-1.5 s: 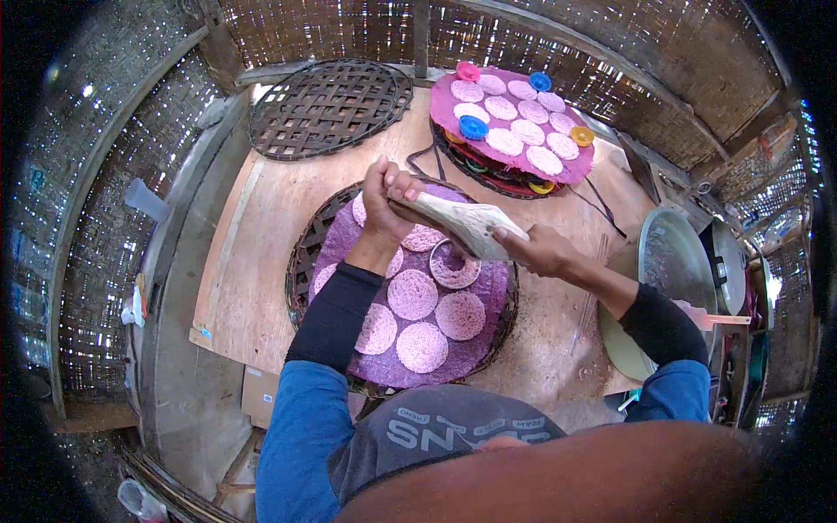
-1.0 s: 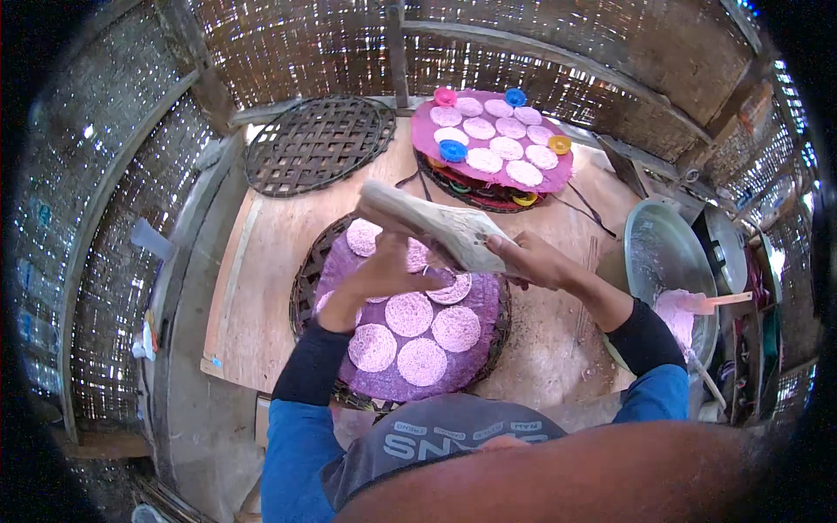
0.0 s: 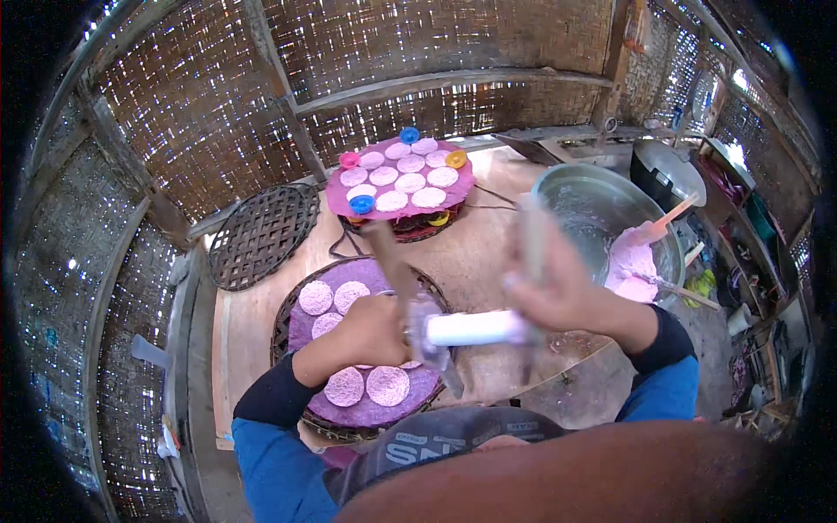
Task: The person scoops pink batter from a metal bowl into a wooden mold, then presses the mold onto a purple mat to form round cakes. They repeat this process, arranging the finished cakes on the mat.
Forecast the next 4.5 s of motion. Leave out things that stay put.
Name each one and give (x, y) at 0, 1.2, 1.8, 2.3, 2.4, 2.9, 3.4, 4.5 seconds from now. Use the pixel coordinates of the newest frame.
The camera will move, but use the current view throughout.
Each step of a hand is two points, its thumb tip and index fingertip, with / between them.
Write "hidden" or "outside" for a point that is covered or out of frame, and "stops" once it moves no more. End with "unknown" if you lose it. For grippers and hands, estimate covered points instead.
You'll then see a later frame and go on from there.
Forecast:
wooden press handle with white plunger: (523, 322) (571, 282) (566, 283) (571, 291) (570, 291) (567, 291) (568, 293) (508, 275)
wooden press mold with brass barrel: (422, 327) (438, 349) (437, 348) (468, 380) (468, 379) (470, 378) (477, 388) (414, 316)
left hand: (421, 350)/(425, 322) (461, 354)/(458, 319) (443, 344)/(459, 316) (488, 383)/(487, 341) (489, 383)/(488, 340) (490, 382)/(494, 348) (493, 387)/(501, 358) (443, 312)/(435, 281)
right hand: (523, 270)/(529, 226) (621, 242)/(639, 233) (611, 242)/(631, 232) (615, 252)/(633, 238) (615, 250)/(633, 237) (609, 249)/(628, 236) (610, 250)/(628, 235) (566, 246)/(564, 246)

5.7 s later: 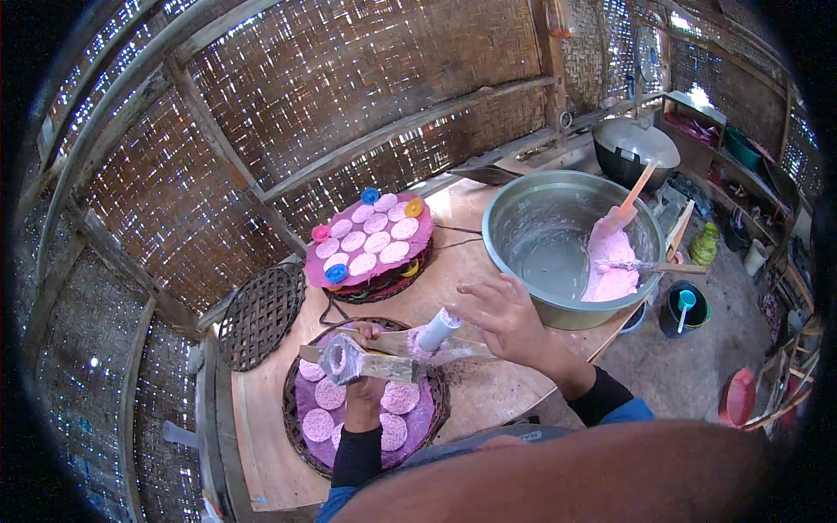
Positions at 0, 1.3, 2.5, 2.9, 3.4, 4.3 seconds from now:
wooden press handle with white plunger: (425, 345) (425, 338) (330, 291) (355, 264) (359, 261) (379, 261)
wooden press mold with brass barrel: (340, 358) (343, 361) (281, 344) (306, 310) (311, 300) (340, 299)
wooden-handled metal spatula: (657, 267) (657, 267) (654, 266) (630, 246) (627, 254) (632, 287)
left hand: (359, 364)/(358, 344) (363, 361)/(364, 345) (274, 316)/(275, 309) (300, 289)/(298, 287) (316, 283)/(312, 282) (343, 286)/(339, 284)
right hand: (485, 323)/(455, 306) (489, 326)/(466, 296) (655, 267)/(657, 264) (647, 245)/(646, 244) (626, 270)/(624, 268) (624, 298)/(615, 301)

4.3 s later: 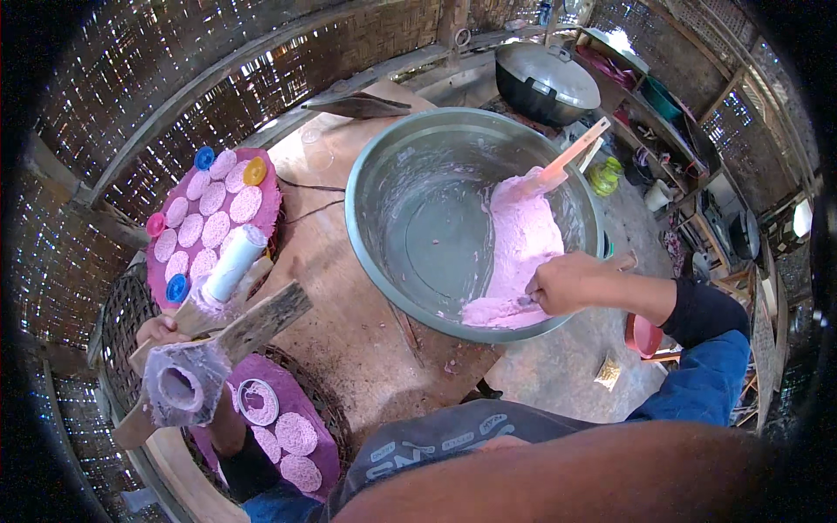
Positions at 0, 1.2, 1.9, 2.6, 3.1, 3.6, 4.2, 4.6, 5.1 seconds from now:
wooden press handle with white plunger: (209, 303) (250, 325) (225, 319) (241, 351) (351, 461) (343, 451) (286, 398) (213, 345) (220, 361)
wooden press mold with brass barrel: (182, 384) (325, 335) (276, 332) (150, 366) (186, 438) (267, 459) (283, 412) (220, 384) (230, 388)
wooden-handled metal spatula: (562, 288) (452, 368) (397, 380) (561, 254) (586, 299) stops
left hand: (176, 371)/(173, 355) (329, 327)/(307, 318) (293, 322)/(264, 287) (180, 360)/(150, 336) (214, 441)/(177, 372) (308, 461)/(277, 445) (312, 427)/(293, 403) (94, 417)/(86, 341) (140, 359)/(147, 350)
right hand: (550, 298)/(535, 295) (438, 318)/(420, 302) (456, 352)/(447, 327) (571, 251)/(571, 251) (362, 406)/(332, 490) (340, 491)/(302, 382) (310, 433)/(305, 401) (243, 367)/(274, 379) (244, 339)/(291, 369)

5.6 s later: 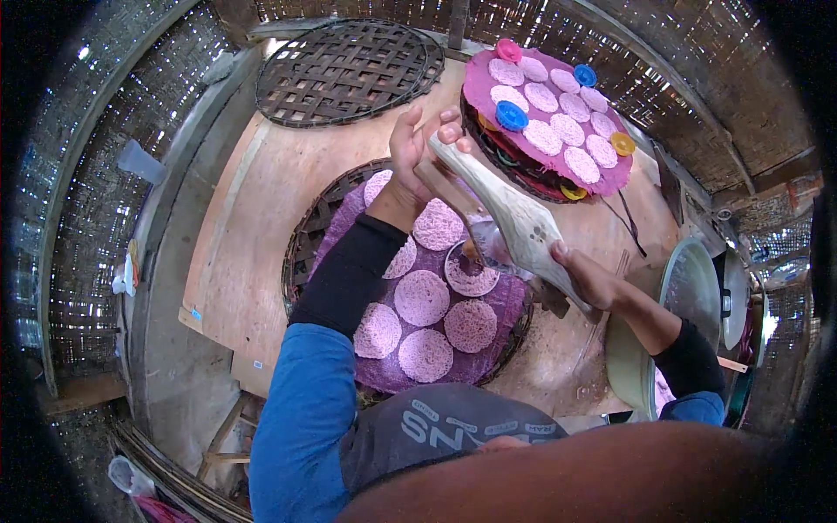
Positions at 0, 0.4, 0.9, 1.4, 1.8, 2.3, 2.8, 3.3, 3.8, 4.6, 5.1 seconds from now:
wooden press handle with white plunger: (521, 225) (511, 239) (518, 239) (561, 235) (498, 187) (239, 218) (235, 221) (241, 215) (239, 216) (230, 217) (244, 212)
wooden press mold with brass barrel: (492, 242) (482, 258) (488, 253) (521, 234) (447, 210) (246, 263) (243, 264) (250, 256) (249, 258) (239, 256) (252, 254)
small ring mold: (471, 269) (471, 269) (471, 269) (471, 269) (471, 269) (471, 269) (471, 269) (472, 267) (473, 271) (491, 220) (489, 213)
left hand: (416, 106)/(441, 116) (400, 126)/(432, 132) (415, 123)/(444, 131) (405, 71)/(501, 81) (474, 243)/(470, 178) (283, 262)/(255, 240) (278, 261)/(247, 240) (286, 254)/(255, 230) (284, 255)/(265, 243) (273, 252)/(252, 241) (290, 251)/(267, 235)
right hand: (555, 241)/(536, 287) (544, 251)/(525, 298) (550, 256)/(538, 303) (585, 269)/(553, 287) (553, 255)/(522, 230) (501, 268)/(493, 232) (496, 262)/(494, 220) (458, 283)/(497, 223) (462, 286)/(499, 224) (506, 207)/(513, 182) (513, 195)/(512, 195)

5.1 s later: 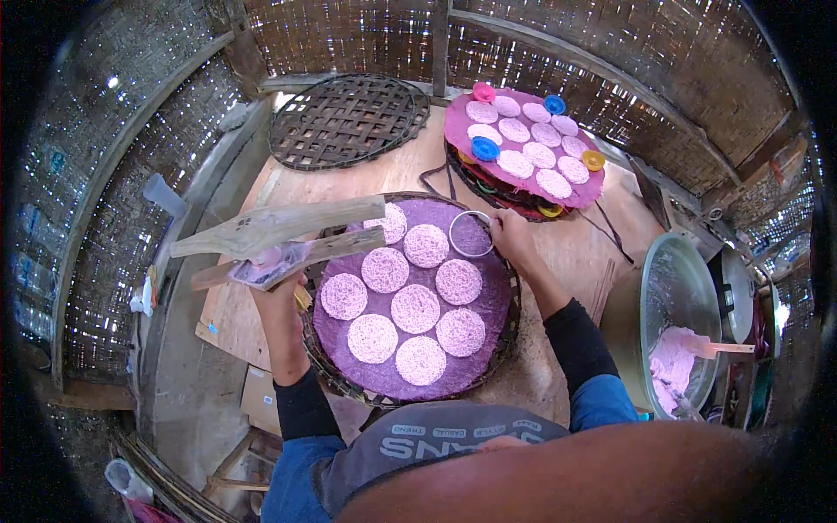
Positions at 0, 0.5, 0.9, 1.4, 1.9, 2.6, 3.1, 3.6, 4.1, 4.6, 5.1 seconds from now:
wooden press handle with white plunger: (264, 230) (392, 202) (532, 186) (492, 206) (494, 208) (477, 200) (488, 205) (500, 190) (378, 165) (274, 242) (265, 252)
wooden press mold with brass barrel: (269, 265) (372, 236) (492, 202) (476, 224) (483, 230) (464, 218) (474, 223) (480, 203) (358, 198) (279, 274) (271, 284)
left hand: (301, 264)/(282, 251) (414, 246)/(391, 211) (451, 145)/(463, 97) (394, 125)/(415, 142) (407, 141)/(420, 153) (385, 134)/(398, 140) (401, 140)/(414, 146) (391, 115)/(438, 110) (404, 200)/(400, 172) (311, 254)/(287, 237) (301, 265)/(278, 247)
right hand: (495, 219)/(495, 220) (509, 187)/(502, 199) (560, 221)/(533, 248) (512, 207)/(502, 243) (518, 205)/(518, 251) (490, 205)/(520, 245) (505, 208)/(535, 249) (517, 199)/(530, 237) (498, 233)/(496, 220) (501, 246)/(496, 241) (496, 241)/(494, 238)

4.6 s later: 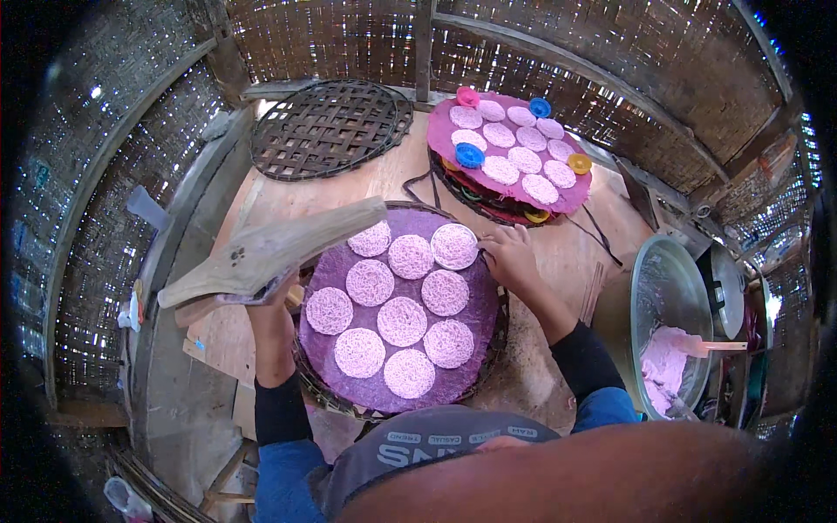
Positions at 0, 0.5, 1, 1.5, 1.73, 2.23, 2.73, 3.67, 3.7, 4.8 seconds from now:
wooden press handle with white plunger: (255, 259) (247, 270) (246, 269) (240, 270) (240, 271) (238, 273) (231, 277) (214, 327) (213, 328) (196, 365)
wooden press mold with brass barrel: (262, 292) (255, 302) (254, 301) (248, 301) (249, 301) (247, 303) (240, 306) (230, 347) (228, 350) (214, 387)
small ring mold: (454, 246) (454, 246) (454, 246) (454, 246) (454, 245) (453, 244) (455, 246) (568, 318) stops
woven tray with purple mat and pink cakes: (398, 311) (398, 311) (398, 311) (398, 311) (398, 311) (398, 311) (398, 311) (397, 307) (396, 306) (511, 152)
left hand: (293, 271)/(268, 253) (284, 282)/(259, 264) (287, 280)/(269, 268) (280, 281)/(263, 270) (279, 285)/(262, 269) (276, 283)/(259, 271) (267, 286)/(253, 278) (250, 328)/(238, 323) (249, 331)/(237, 328) (223, 366)/(222, 369)
right hand: (487, 253)/(482, 248) (482, 249)/(480, 245) (479, 255)/(482, 255) (479, 250)/(470, 235) (479, 257)/(464, 224) (470, 270)/(451, 210) (468, 269)/(457, 204) (500, 293)/(502, 289) (501, 292)/(501, 289) (588, 209)/(581, 192)

